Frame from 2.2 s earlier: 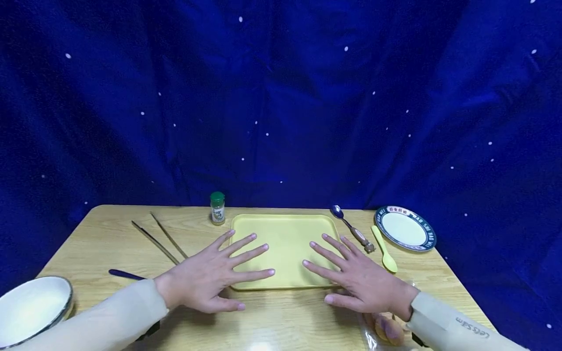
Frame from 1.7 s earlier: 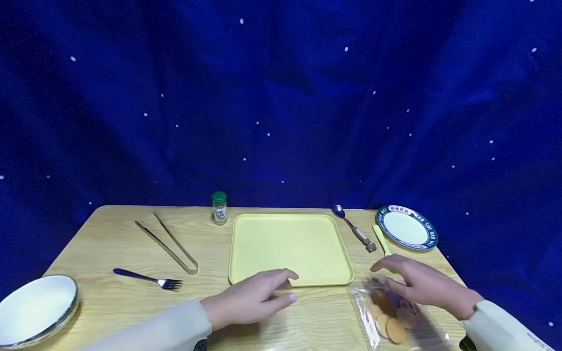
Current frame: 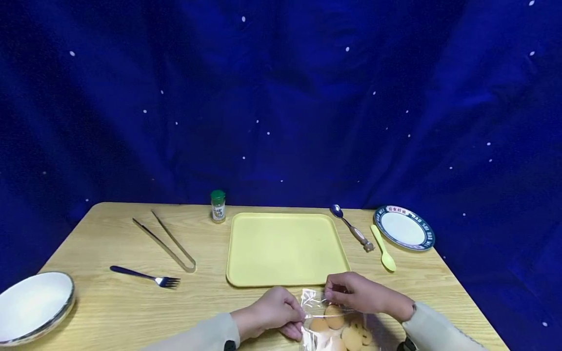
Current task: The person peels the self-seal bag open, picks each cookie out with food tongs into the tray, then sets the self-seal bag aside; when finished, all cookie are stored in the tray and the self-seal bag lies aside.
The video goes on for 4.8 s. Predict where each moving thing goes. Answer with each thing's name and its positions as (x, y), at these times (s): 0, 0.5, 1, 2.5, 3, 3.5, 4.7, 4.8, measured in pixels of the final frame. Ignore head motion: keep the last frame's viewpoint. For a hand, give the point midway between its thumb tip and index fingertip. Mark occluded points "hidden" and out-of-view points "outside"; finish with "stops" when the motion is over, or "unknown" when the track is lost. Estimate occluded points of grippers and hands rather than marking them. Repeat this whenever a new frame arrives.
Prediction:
clear self-seal bag of cookies: (340, 326) (302, 327) (296, 327) (293, 330) (294, 330) stops
round golden cookie: (334, 317) (299, 317) (294, 318) (293, 317) (293, 318) stops
left hand: (306, 315) (270, 318) (264, 319) (269, 291) (268, 293) (264, 292) (261, 312) (259, 313)
right hand: (326, 292) (292, 293) (279, 294) (276, 293) (276, 293) (282, 294) stops

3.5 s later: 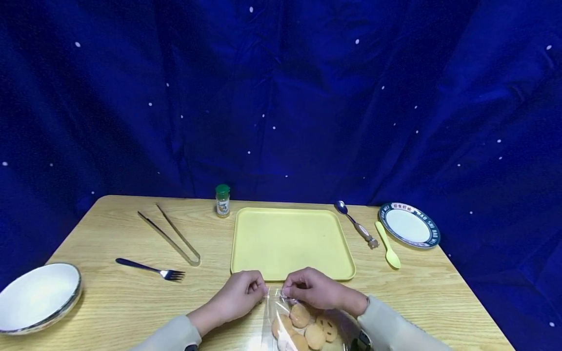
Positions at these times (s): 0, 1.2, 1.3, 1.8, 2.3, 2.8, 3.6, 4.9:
left hand: (268, 288) (266, 307) (263, 308) (268, 306) (267, 321) (262, 322) (250, 340) (249, 343)
right hand: (286, 290) (286, 289) (287, 289) (288, 294) (288, 296) (289, 295) (287, 297) (309, 286)

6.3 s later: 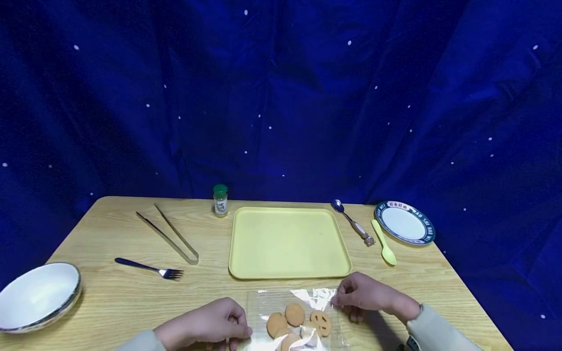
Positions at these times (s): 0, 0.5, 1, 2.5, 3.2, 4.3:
left hand: (248, 332) (246, 329) (247, 329) (264, 298) (269, 305) (269, 307)
right hand: (335, 297) (298, 312) (299, 313) (307, 302) (308, 303) (307, 315)

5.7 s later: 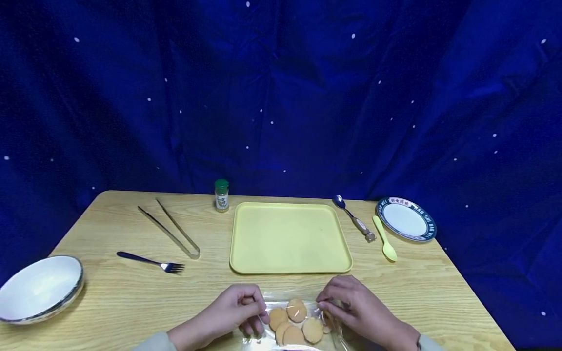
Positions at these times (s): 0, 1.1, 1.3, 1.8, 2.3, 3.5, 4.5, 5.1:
metal food tongs: (174, 230) (174, 230) (178, 233) (164, 230) (155, 203) (190, 335) (195, 323) (212, 317)
left hand: (267, 304) (183, 208) (178, 210) (172, 215) (170, 183) (200, 333) (201, 322) (224, 323)
right hand: (318, 299) (325, 299) stops

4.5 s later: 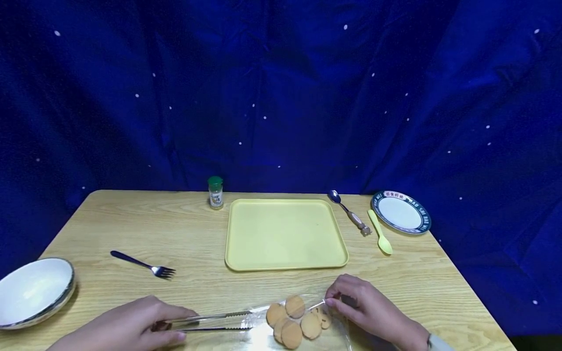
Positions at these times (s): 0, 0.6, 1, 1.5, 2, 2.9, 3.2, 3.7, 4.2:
metal food tongs: (189, 324) (207, 318) (212, 316) (213, 316) (197, 313) (201, 233) (212, 218) (210, 229) (209, 229)
round golden cookie: (276, 315) (276, 315) (276, 315) (276, 317) (261, 310) (249, 217) (252, 204) (253, 218) (253, 218)
left hand: (197, 322) (220, 322) (218, 322) (215, 321) (200, 319) (204, 240) (215, 226) (218, 230) (220, 227)

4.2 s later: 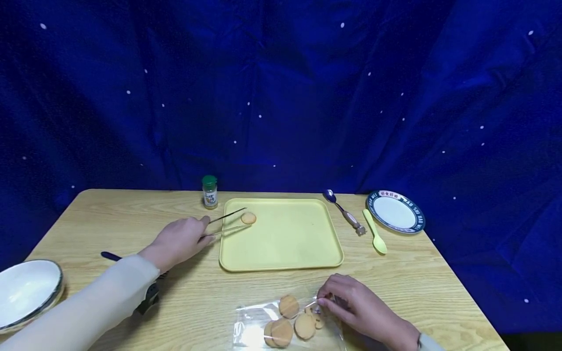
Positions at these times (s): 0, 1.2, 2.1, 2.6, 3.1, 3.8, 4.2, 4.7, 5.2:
metal food tongs: (203, 229) (165, 320) (183, 315) (206, 311) (223, 311) (224, 308) (222, 307) (221, 306) (194, 303)
round golden cookie: (289, 306) (289, 306) (289, 306) (289, 306) (289, 306) (289, 307) (287, 310) (288, 309) (261, 311)
left hand: (215, 227) (170, 322) (185, 321) (216, 316) (234, 315) (231, 312) (227, 315) (224, 311) (191, 305)

